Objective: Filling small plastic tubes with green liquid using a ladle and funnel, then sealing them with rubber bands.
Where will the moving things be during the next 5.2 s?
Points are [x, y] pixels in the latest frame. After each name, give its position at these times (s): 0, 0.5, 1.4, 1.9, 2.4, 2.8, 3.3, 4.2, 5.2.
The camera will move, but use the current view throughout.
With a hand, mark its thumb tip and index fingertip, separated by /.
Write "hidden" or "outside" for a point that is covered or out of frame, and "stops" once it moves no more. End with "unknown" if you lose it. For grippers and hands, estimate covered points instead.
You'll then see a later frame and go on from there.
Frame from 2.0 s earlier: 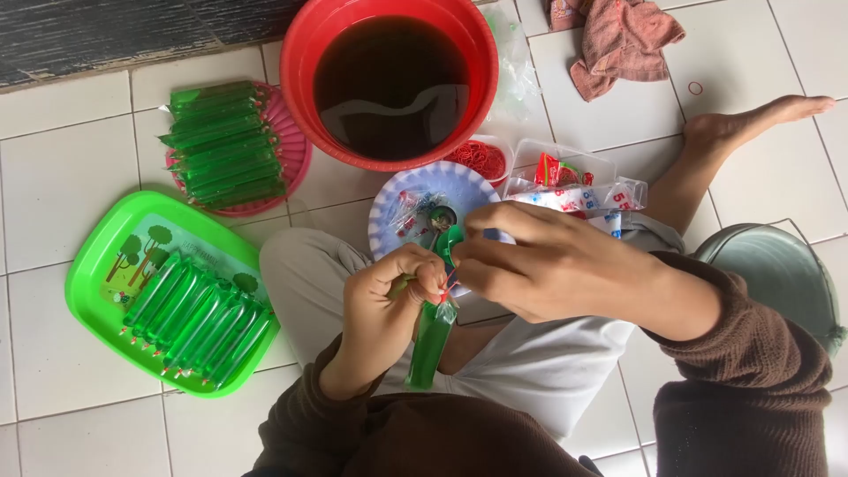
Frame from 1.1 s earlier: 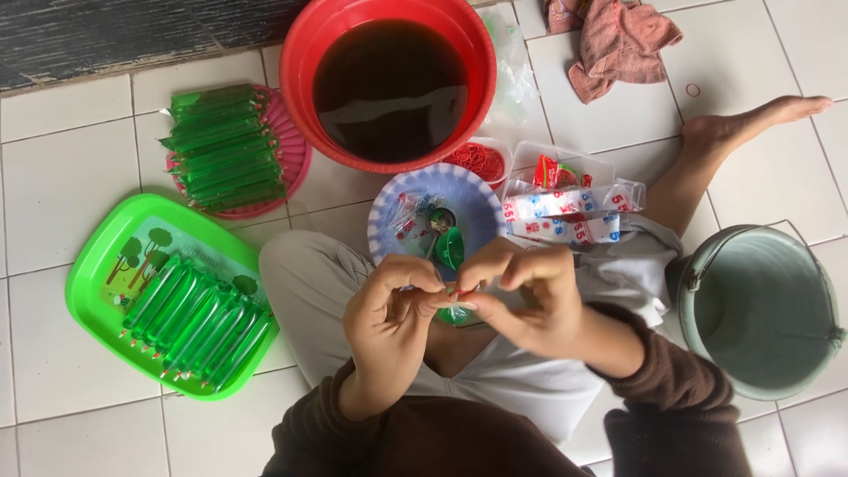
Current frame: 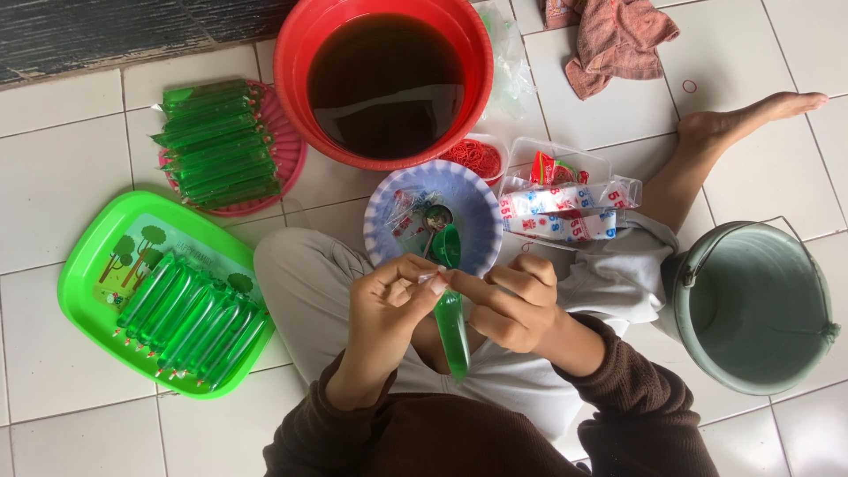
plastic tube filled with green liquid: [452, 333] [452, 331] [454, 329] [425, 263] [441, 272] [415, 326] [433, 349] [390, 256] [235, 339]
red rubber band: [441, 273] [442, 275] [443, 293] [433, 266] [432, 251] [436, 267] [454, 299] [350, 245] hidden
left hand: [443, 279]/[440, 288] [447, 276]/[440, 264] [437, 273]/[430, 290] [424, 260]/[436, 272] [412, 240]/[400, 234] [431, 244]/[423, 230] [471, 272]/[465, 259] [315, 233]/[325, 232] [215, 355]/[197, 361]
right hand: [472, 303]/[477, 318] [464, 303]/[472, 308] [492, 300]/[502, 300] [466, 245]/[453, 183] [436, 250]/[463, 206] [454, 260]/[437, 258] [458, 298]/[467, 299] [419, 250]/[404, 255] [232, 310]/[229, 299]

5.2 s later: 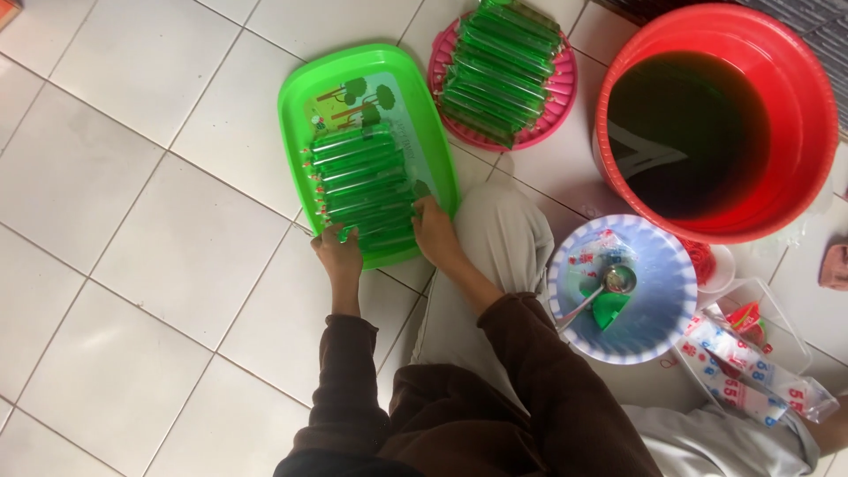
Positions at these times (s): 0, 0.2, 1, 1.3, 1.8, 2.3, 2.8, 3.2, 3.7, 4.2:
clear plastic tube sleeve: hidden hidden hidden hidden hidden [823, 403] outside outside [601, 303] [599, 326]
printed pack of plastic sleeves: [755, 364] [755, 364] [757, 362] [738, 358] [725, 346] [732, 348] [730, 349] [748, 361] [781, 374] [781, 374]
left hand: [355, 233]/[340, 227] [364, 232]/[333, 219] [701, 363]/[722, 346] [766, 391]/[783, 379] [798, 398]/outside [816, 406]/[818, 396] [810, 399]/[798, 387] [789, 394]/[808, 344] [604, 237]/[616, 252] [638, 281]/[637, 302]
right hand: [415, 219]/[417, 206] [414, 216]/[417, 203] [743, 366]/[744, 365] [844, 428]/outside [791, 403]/[800, 406] [840, 413]/[837, 415] outside outside [605, 372]/[605, 380] [603, 321]/[616, 323]

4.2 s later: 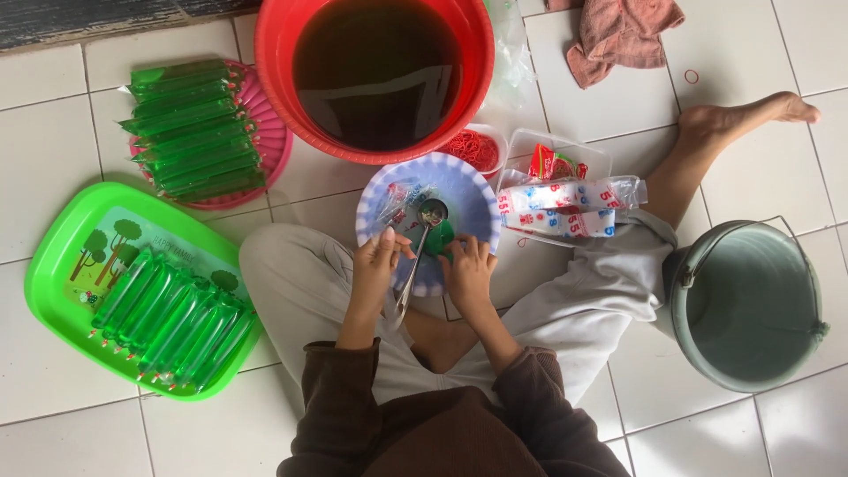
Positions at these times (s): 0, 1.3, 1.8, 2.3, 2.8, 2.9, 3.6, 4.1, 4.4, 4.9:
clear plastic tube sleeve: [392, 289] hidden hidden hidden [395, 289] [391, 272] [349, 240] [378, 187] [375, 179] [384, 191]
green plastic funnel: [439, 238] [438, 246] [435, 288] [423, 285] [340, 258] [334, 249] [313, 208] [340, 140] [359, 151] [377, 161]
metal ladle: [415, 260] [415, 260] [415, 260] [415, 260] [420, 256] [421, 255] [489, 227] [481, 118] [470, 81] [463, 112]
left hand: [389, 230]/[410, 243] [435, 272]/[435, 237] [418, 323]/[437, 285] [408, 293]/[380, 233] [357, 278]/[283, 259] [348, 266]/[282, 255] [318, 219]/[266, 197] [351, 158]/[306, 120] [362, 161]/[328, 128] [371, 174]/[343, 131]
right hand: [442, 259]/[450, 253] [460, 269]/[455, 272] [474, 303]/[454, 309] [461, 297]/[442, 302] [419, 310]/[403, 295] [404, 301]/[404, 298] [498, 248]/[481, 243] [476, 111]/[480, 116] [468, 79]/[467, 79] [468, 94]/[479, 96]

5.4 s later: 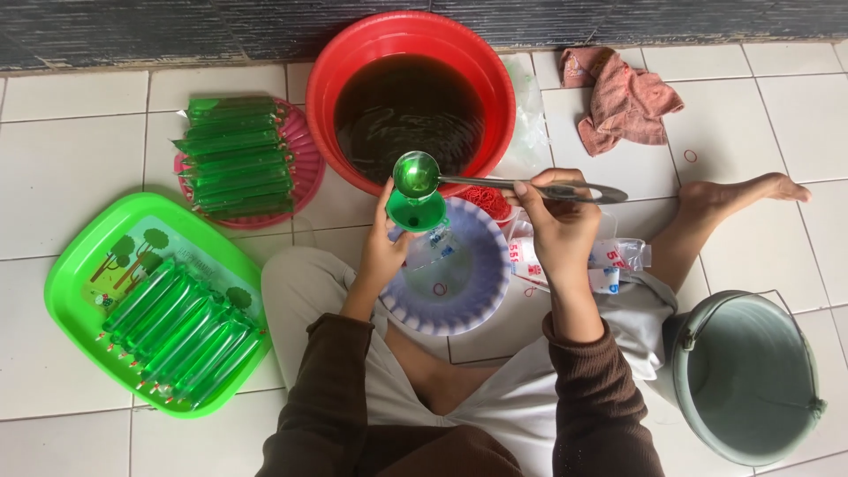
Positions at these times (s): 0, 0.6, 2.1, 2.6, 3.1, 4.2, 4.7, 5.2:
clear plastic tube sleeve: [423, 249] [429, 270] hidden [416, 246] [436, 270] [440, 281] hidden hidden
green plastic funnel: [416, 209] [424, 220] [388, 181] [416, 203] [442, 225] [443, 237] [434, 227] [426, 230]
metal ladle: [501, 183] [544, 248] [490, 148] [522, 149] [556, 219] [579, 264] [565, 228] [507, 155]
left hand: [415, 231]/[389, 179] [417, 234]/[397, 190] [384, 191]/[358, 151] [411, 220]/[387, 175] [445, 248]/[413, 192] [445, 255]/[416, 199] [427, 245]/[403, 195] [423, 237]/[405, 192]
right hand: [516, 183]/[530, 183] [567, 269]/[588, 284] [494, 150]/[507, 151] [525, 150]/[546, 152] [565, 223]/[592, 225] [591, 280]/[622, 298] [593, 249]/[623, 270] [508, 160]/[522, 160]

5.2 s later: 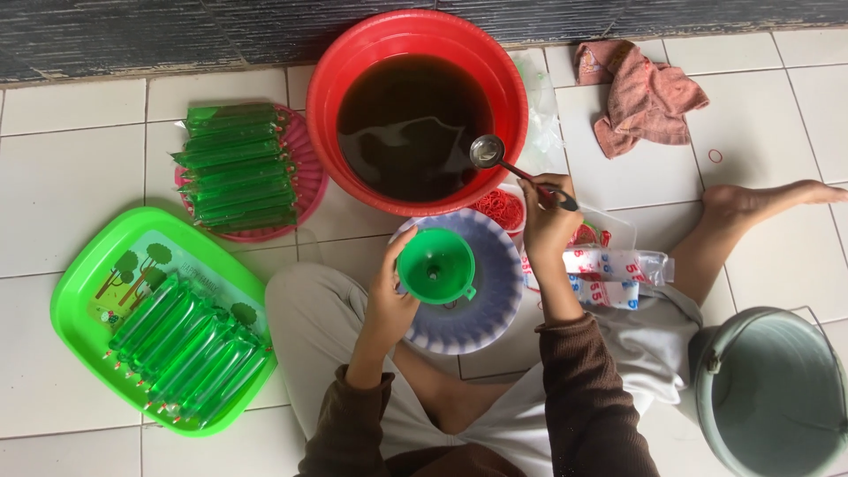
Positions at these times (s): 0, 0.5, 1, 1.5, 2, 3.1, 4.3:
green plastic funnel: [435, 265] [436, 256] [437, 264] [448, 285] [442, 286] [436, 264] [433, 290]
metal ladle: [522, 175] [493, 168] [519, 176] [558, 257] [592, 319] [508, 162] [545, 238]
left hand: [432, 271]/[412, 224] [436, 263]/[404, 209] [434, 276]/[396, 220] [447, 307]/[401, 245] [440, 304]/[391, 242] [438, 274]/[393, 217] [434, 301]/[392, 246]
right hand: [522, 180]/[538, 180] [489, 170]/[504, 172] [522, 179]/[543, 182] [572, 265]/[599, 268] [616, 343]/[655, 356] [511, 167]/[516, 170] [560, 244]/[592, 247]

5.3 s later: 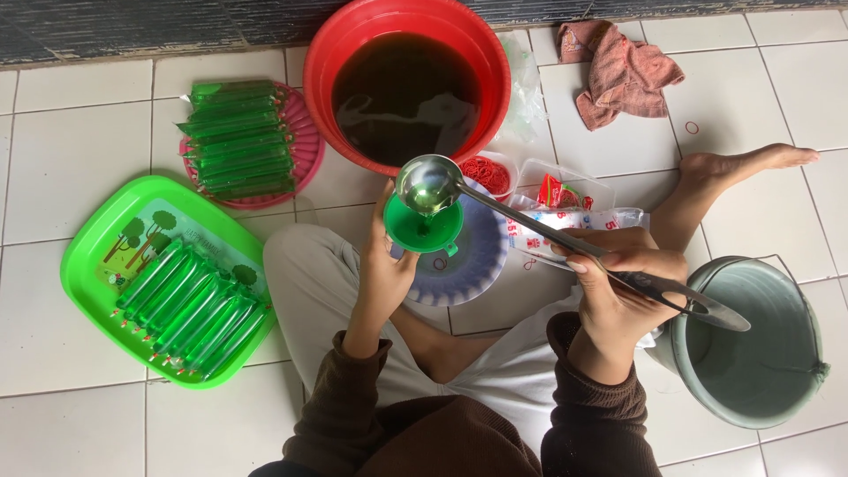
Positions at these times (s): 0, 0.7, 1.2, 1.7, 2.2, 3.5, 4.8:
green plastic funnel: [423, 223] [415, 201] [416, 198] [417, 200] [421, 213] [410, 198] [419, 210]
metal ladle: [550, 235] [536, 159] [486, 113] [488, 124] [527, 178] [498, 112] [534, 171]
left hand: [417, 236]/[383, 185] [403, 216]/[377, 168] [408, 205]/[384, 166] [412, 209]/[386, 169] [412, 224]/[382, 175] [404, 203]/[364, 159] [413, 232]/[347, 183]
right hand: [574, 254]/[614, 263] [548, 176]/[581, 188] [486, 122]/[493, 122] [495, 127]/[512, 128] [538, 187]/[574, 185] [500, 115]/[514, 117] [545, 177]/[573, 181]

